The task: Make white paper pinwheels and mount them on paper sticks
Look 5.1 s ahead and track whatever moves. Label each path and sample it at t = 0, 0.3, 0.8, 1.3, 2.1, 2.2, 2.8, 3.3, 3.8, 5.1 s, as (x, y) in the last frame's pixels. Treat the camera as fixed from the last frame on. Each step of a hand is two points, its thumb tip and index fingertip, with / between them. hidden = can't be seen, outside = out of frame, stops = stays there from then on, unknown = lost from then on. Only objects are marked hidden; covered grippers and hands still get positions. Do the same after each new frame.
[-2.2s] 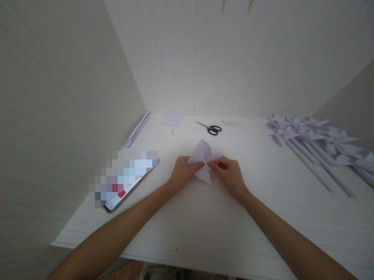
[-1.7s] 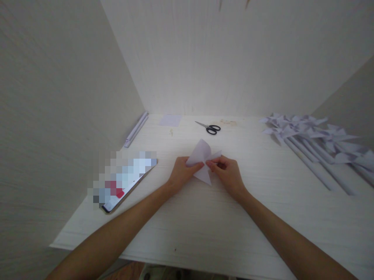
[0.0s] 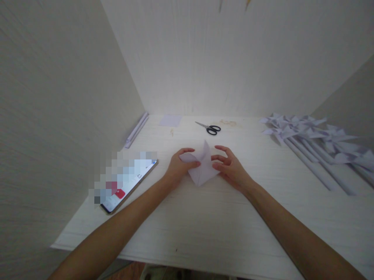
white paper pinwheel: (202, 165) (205, 162) (206, 166) (205, 172) (199, 167) (199, 167) (202, 166) (203, 167) (203, 168) (208, 180)
left hand: (201, 164)/(194, 151) (203, 161)/(193, 150) (203, 165)/(199, 151) (205, 171)/(198, 158) (198, 165)/(191, 153) (197, 164)/(190, 153) (203, 167)/(195, 155) (204, 168)/(197, 156) (205, 169)/(197, 156) (204, 169)/(204, 158)
right hand: (212, 165)/(216, 148) (210, 162)/(218, 149) (210, 164)/(219, 149) (207, 170)/(215, 148) (217, 166)/(210, 162) (214, 174)/(211, 174) (207, 168)/(209, 169) (206, 167)/(208, 169) (205, 168)/(209, 171) (210, 178)/(211, 154)

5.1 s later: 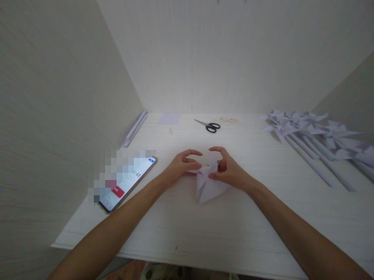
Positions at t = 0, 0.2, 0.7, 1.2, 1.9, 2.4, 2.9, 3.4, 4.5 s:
white paper pinwheel: (207, 178) (208, 183) (208, 183) (198, 158) (203, 159) (204, 160) (204, 161) stops
left hand: (203, 167)/(203, 155) (206, 179)/(205, 165) (205, 180)/(204, 165) (193, 156)/(186, 149) (202, 160)/(192, 151) (203, 162)/(195, 152) stops
right hand: (209, 176)/(210, 151) (209, 181)/(206, 155) (208, 179)/(207, 154) (210, 167)/(211, 161) (207, 163)/(209, 165) (206, 162)/(210, 166) (206, 163)/(210, 166) (206, 163)/(210, 167) (208, 163)/(218, 150)

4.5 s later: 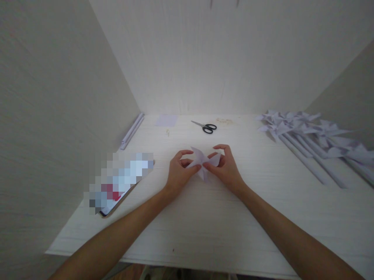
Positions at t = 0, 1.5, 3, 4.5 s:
white paper pinwheel: (203, 163) (200, 163) (198, 168) (187, 157)
left hand: (201, 165)/(193, 154) (197, 166)/(189, 155) (192, 170)/(192, 156) (182, 161)/(183, 148)
right hand: (205, 164)/(214, 151) (217, 153)/(217, 153) (181, 138)/(182, 138) (175, 134)/(176, 135)

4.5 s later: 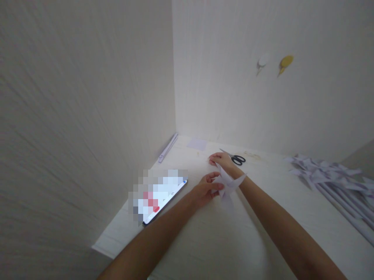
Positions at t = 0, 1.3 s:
right hand: (209, 158)/(210, 160) (243, 197)/(238, 198)

